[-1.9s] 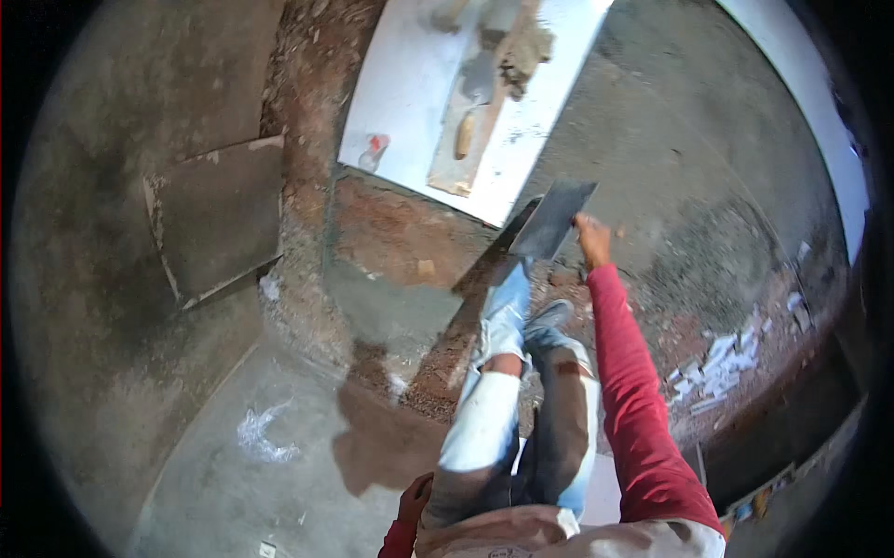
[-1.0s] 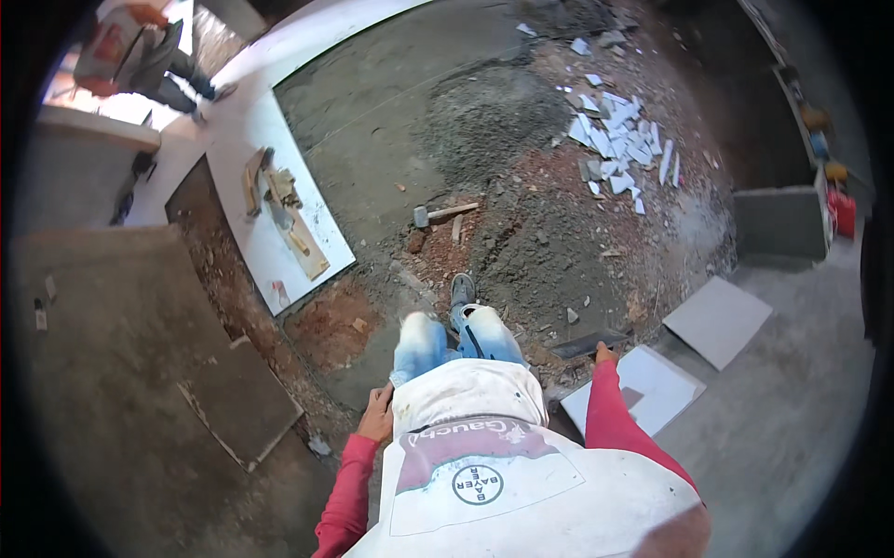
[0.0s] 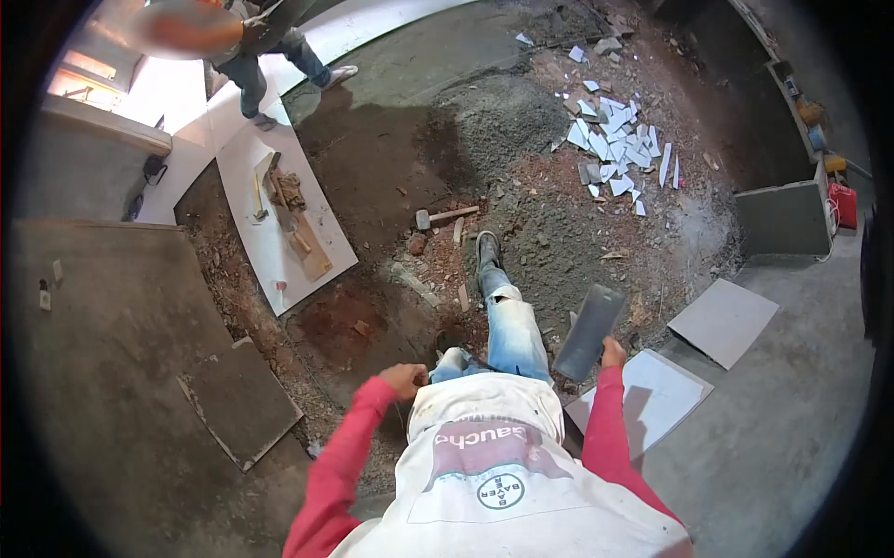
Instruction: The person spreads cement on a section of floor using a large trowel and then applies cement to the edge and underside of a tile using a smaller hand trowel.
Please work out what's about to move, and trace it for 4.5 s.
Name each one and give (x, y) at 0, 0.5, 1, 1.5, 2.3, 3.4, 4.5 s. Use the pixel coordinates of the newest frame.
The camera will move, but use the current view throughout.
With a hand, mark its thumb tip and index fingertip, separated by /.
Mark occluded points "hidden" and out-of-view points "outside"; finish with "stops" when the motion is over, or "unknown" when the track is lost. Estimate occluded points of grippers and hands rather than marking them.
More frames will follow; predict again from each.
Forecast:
large rectangular steel trowel: (588, 332) (581, 380) (463, 335) (497, 312) (573, 259) (452, 372) (426, 335)
rubber mallet with wooden handle: (437, 216) (437, 216) (435, 225) (373, 191) stops
left hand: (425, 391)/(422, 382) (433, 242)/(418, 231) (430, 232)/(413, 232) (411, 262)/(402, 264) (428, 325)/(418, 326) (413, 395)/(419, 390) (423, 425)/(416, 419)
right hand: (604, 337)/(601, 340) (578, 394)/(584, 401) (550, 373)/(558, 379) (568, 351)/(581, 353) (576, 249)/(587, 248) (470, 380)/(480, 373) (425, 341)/(435, 334)

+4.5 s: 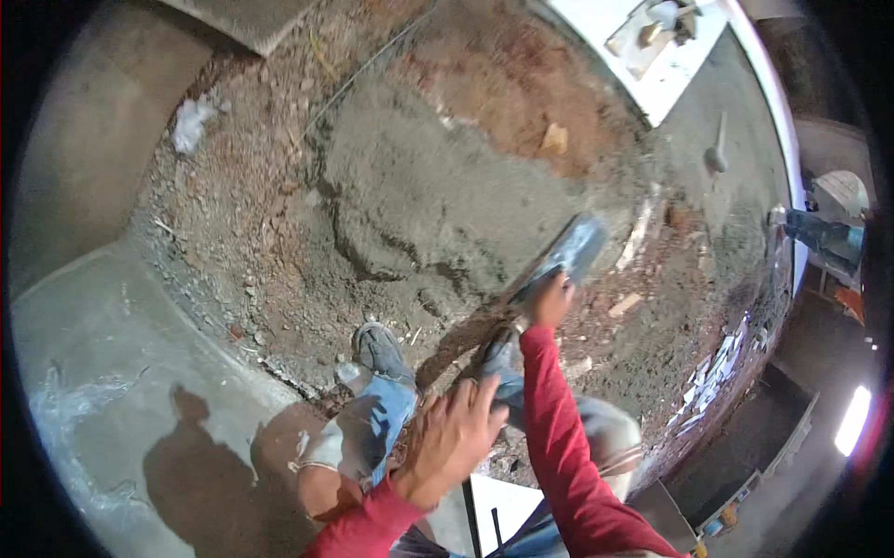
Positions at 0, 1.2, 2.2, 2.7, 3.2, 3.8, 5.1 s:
large rectangular steel trowel: (562, 265) (338, 226) (406, 241) (356, 151) (528, 252) (391, 173) (687, 225)
left hand: (509, 413)/(497, 379) (509, 395)/(521, 356) (497, 410)/(512, 375) (494, 418)/(515, 384) (480, 414)/(503, 381) (479, 410)/(503, 378) (538, 383)/(550, 351)
right hand: (562, 272)/(559, 276) (348, 241)/(359, 230) (410, 257)/(411, 258) (344, 147)/(360, 148) (525, 244)/(526, 254) (384, 174)/(402, 181) (698, 211)/(702, 232)

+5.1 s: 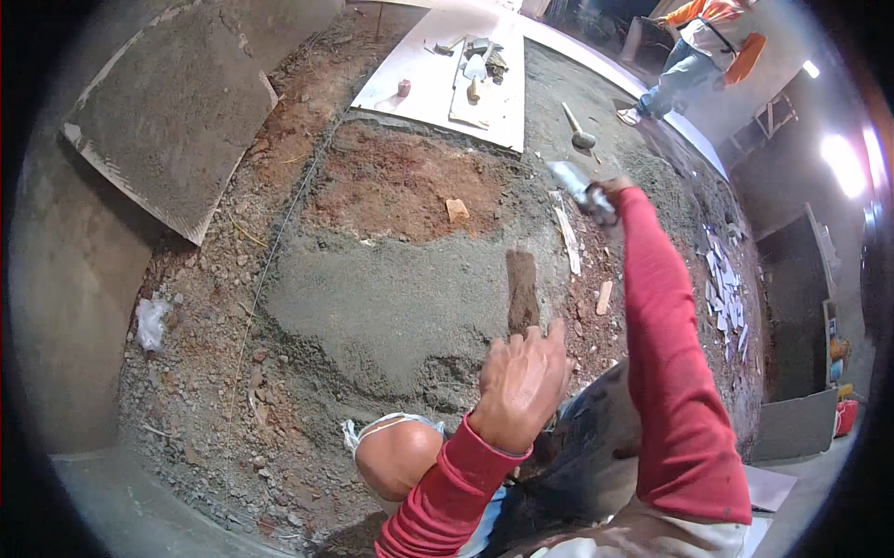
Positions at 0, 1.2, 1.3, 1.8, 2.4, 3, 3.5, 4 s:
large rectangular steel trowel: (587, 195) (553, 189) (560, 189) (544, 159) (508, 109) stops
pointed hand trowel with wooden handle: (475, 77) (475, 77) (475, 77) (475, 77) (475, 77) (496, 53) (458, 101) (437, 124)
left hand: (563, 363)/(549, 329) (459, 241)/(438, 215) (460, 220)/(441, 193) (419, 193)/(407, 190) (477, 218)/(468, 228) (477, 211)/(468, 220) (470, 211)/(461, 222) (470, 207)/(462, 218)
right hand: (586, 179)/(603, 192) (558, 190)/(566, 191) (567, 191)/(576, 193) (553, 157)/(558, 160) (502, 104)/(514, 107) (511, 82)/(518, 82) (490, 128)/(491, 120) (461, 154)/(465, 145)

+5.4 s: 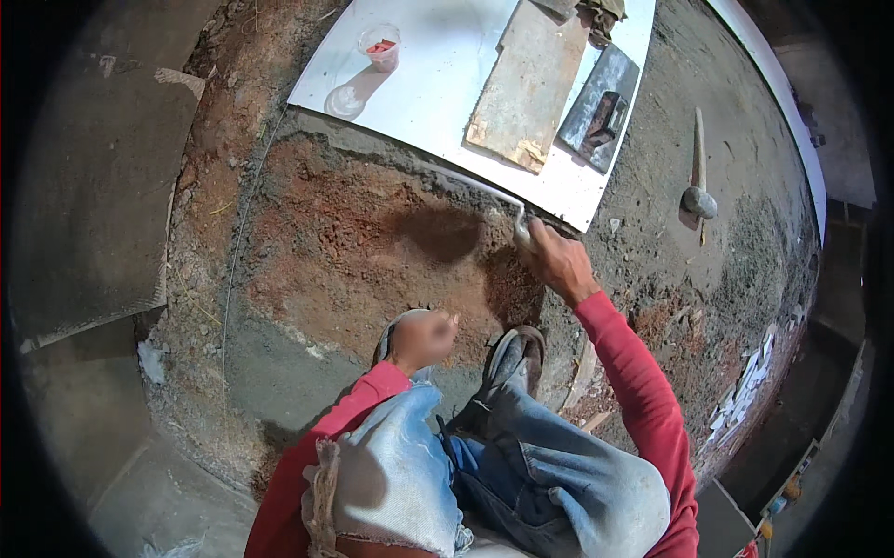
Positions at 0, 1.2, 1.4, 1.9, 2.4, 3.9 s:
pointed hand trowel with wooden handle: (496, 197) (517, 226) (501, 225) (534, 233) (541, 243) (564, 237)
right hand: (522, 247)/(535, 229) (544, 264)/(550, 246) (539, 261)/(552, 249) (563, 270)/(577, 258) (568, 281)/(583, 264) (580, 283)/(598, 273)

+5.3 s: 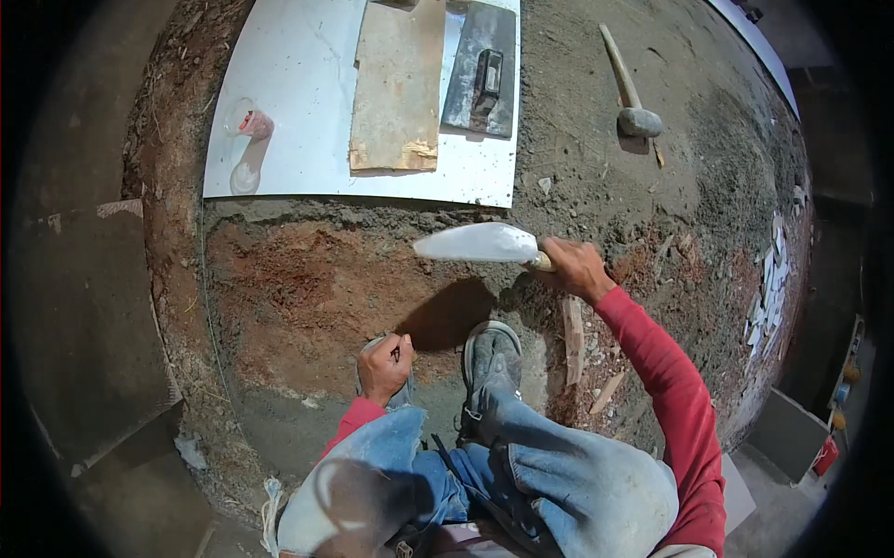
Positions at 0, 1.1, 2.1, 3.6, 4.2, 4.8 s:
pointed hand trowel with wooden handle: (496, 246) (480, 228) (438, 212) (363, 203) (261, 212) (237, 244)
left hand: (406, 337)/(401, 350) (406, 338)/(399, 352) (409, 337)/(405, 346) (337, 231)/(320, 218) (436, 351)/(430, 345) (236, 249)/(261, 250)
right hand: (531, 266)/(547, 249) (526, 261)/(541, 240) (481, 260)/(498, 240) (399, 262)/(408, 247) (300, 240)/(296, 212) (249, 262)/(260, 280)

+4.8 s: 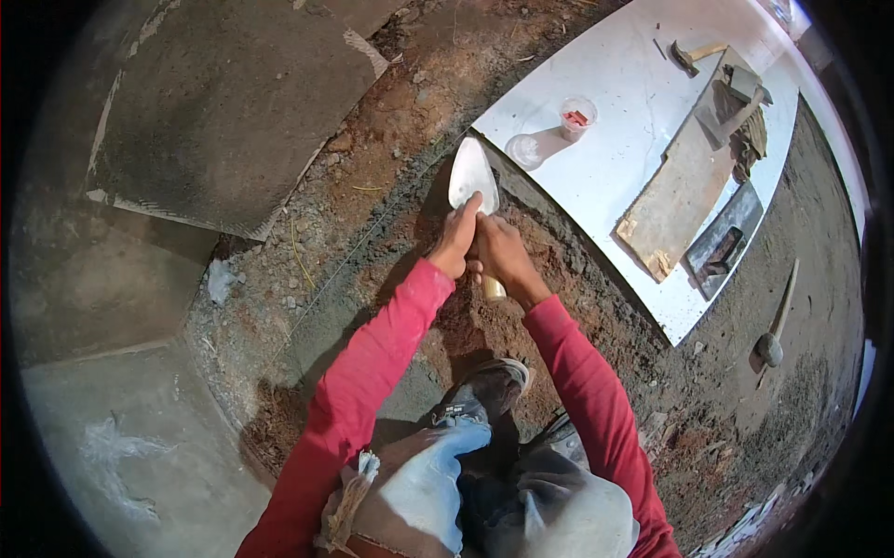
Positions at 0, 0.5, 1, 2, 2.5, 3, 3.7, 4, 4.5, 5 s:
pointed hand trowel with wooden handle: (475, 191) (473, 187) (523, 271) (518, 237) (459, 180) (469, 184) (492, 225) (538, 279) (541, 271) (557, 287)
left hand: (469, 194)/(483, 212) (474, 193)/(482, 217) (518, 274)/(519, 291) (512, 247)/(502, 269) (461, 188)/(464, 216) (465, 190)/(464, 216) (496, 238)/(490, 261) (541, 285)/(530, 299) (536, 284)/(533, 302) (550, 305)/(543, 323)
right hand: (479, 217)/(471, 237) (474, 202)/(463, 223) (518, 293)/(501, 303) (515, 270)/(494, 282) (469, 197)/(454, 222) (475, 206)/(458, 225) (497, 268)/(486, 273) (549, 316)/(533, 313) (535, 323)/(532, 312) (555, 337)/(547, 332)

